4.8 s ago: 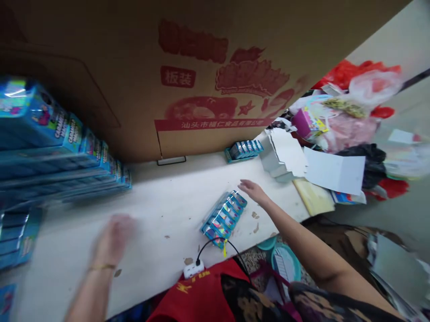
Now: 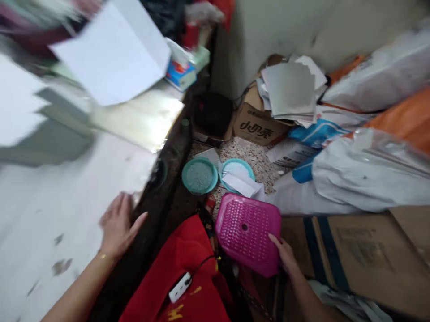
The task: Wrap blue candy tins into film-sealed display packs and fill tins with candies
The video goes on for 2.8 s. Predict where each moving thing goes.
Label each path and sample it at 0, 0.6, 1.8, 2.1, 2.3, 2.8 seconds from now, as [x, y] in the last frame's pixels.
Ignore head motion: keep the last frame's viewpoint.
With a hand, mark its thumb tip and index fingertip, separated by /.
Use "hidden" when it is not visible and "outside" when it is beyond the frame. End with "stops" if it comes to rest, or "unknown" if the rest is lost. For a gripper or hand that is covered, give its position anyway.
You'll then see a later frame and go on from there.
pink plastic stool: [247, 231] [259, 228] [158, 275] stops
left hand: [144, 215]/[129, 196] outside unknown
right hand: [270, 237]/[269, 236] outside/[305, 285] unknown

